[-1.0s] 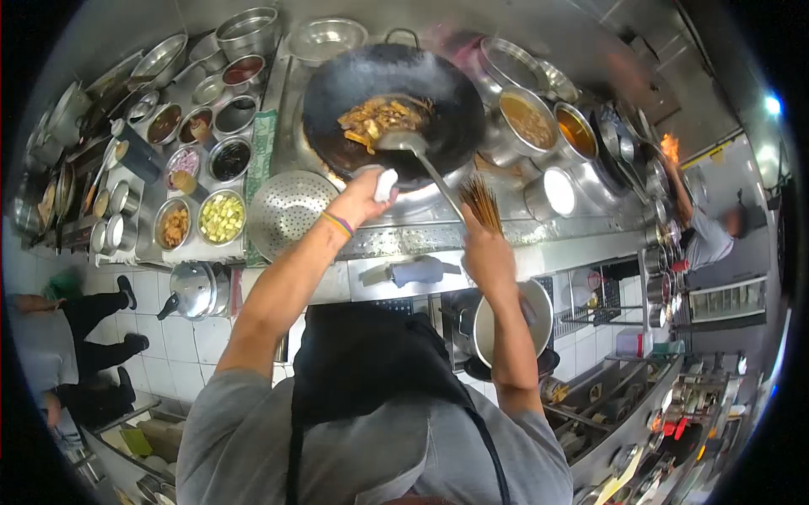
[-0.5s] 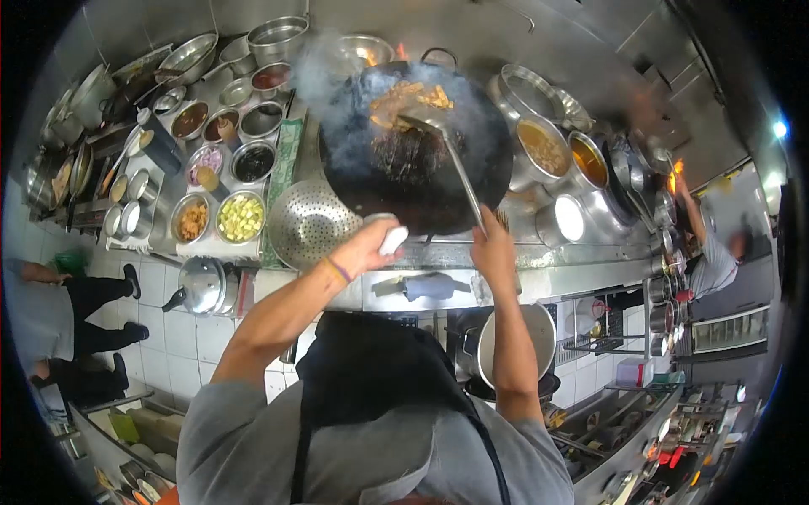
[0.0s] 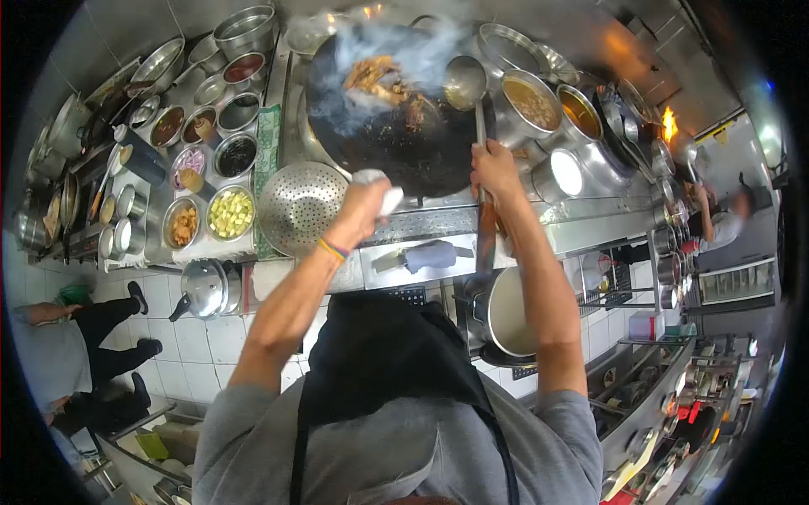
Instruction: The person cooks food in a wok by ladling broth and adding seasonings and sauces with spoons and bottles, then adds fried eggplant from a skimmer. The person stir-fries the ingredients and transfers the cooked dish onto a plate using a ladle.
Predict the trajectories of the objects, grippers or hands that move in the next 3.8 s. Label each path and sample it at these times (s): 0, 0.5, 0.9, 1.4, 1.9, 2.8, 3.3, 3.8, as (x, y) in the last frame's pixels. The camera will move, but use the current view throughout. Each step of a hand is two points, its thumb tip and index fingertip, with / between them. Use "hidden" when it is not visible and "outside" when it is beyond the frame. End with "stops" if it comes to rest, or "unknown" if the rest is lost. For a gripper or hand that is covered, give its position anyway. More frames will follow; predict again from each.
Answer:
large black wok: (396, 111) (412, 139) (414, 136) (447, 159) (589, 319) (553, 445) (558, 442) (560, 438)
long metal ladle with wooden handle: (480, 133) (449, 203) (452, 209) (481, 255) (572, 405) outside outside outside
small white cloth: (387, 197) (368, 234) (367, 242) (360, 237) (477, 351) (504, 436) (508, 438) (512, 425)
left hand: (388, 182)/(391, 187) (377, 216)/(381, 223) (377, 227)/(377, 231) (373, 234)/(374, 228) (492, 346)/(486, 347) (509, 439)/(508, 439) (514, 439)/(512, 439) (517, 428)/(515, 428)
right hand: (472, 144)/(471, 152) (450, 187)/(450, 203) (459, 218)/(458, 221) (475, 255)/(477, 260) (573, 411)/(575, 387) outside outside outside

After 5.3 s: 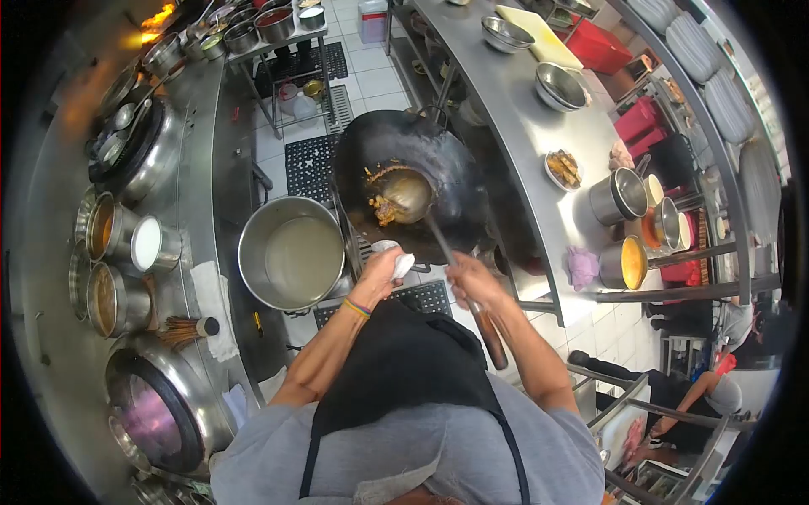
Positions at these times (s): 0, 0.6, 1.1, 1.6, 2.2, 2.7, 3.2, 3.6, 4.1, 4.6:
large black wok: (410, 187) (418, 231) (417, 215) (425, 231) (432, 244) (428, 245) (361, 265) (189, 396) (154, 452) (153, 448)
long metal ladle with wooden handle: (444, 246) (434, 264) (462, 259) (445, 270) (582, 217) (589, 218) (523, 193) (433, 210) (188, 338) (169, 411)
small white cloth: (401, 263) (390, 303) (395, 292) (389, 291) (385, 308) (385, 312) (356, 381) (267, 448) (182, 435) (182, 431)
left hand: (402, 250)/(404, 254) (394, 290)/(393, 294) (400, 280)/(399, 283) (392, 277)/(392, 281) (392, 294)/(394, 299) (389, 301)/(389, 305) (352, 365)/(358, 369) (258, 442)/(264, 442) (175, 440)/(176, 434) (172, 432)/(174, 429)
right hand: (446, 270)/(440, 261) (447, 276)/(448, 275) (457, 268)/(455, 265) (460, 286)/(448, 278) (572, 229)/(582, 218) (583, 230)/(594, 215) (523, 226)/(516, 216) (439, 227)/(427, 219) (215, 355)/(210, 338) (180, 413)/(180, 408)

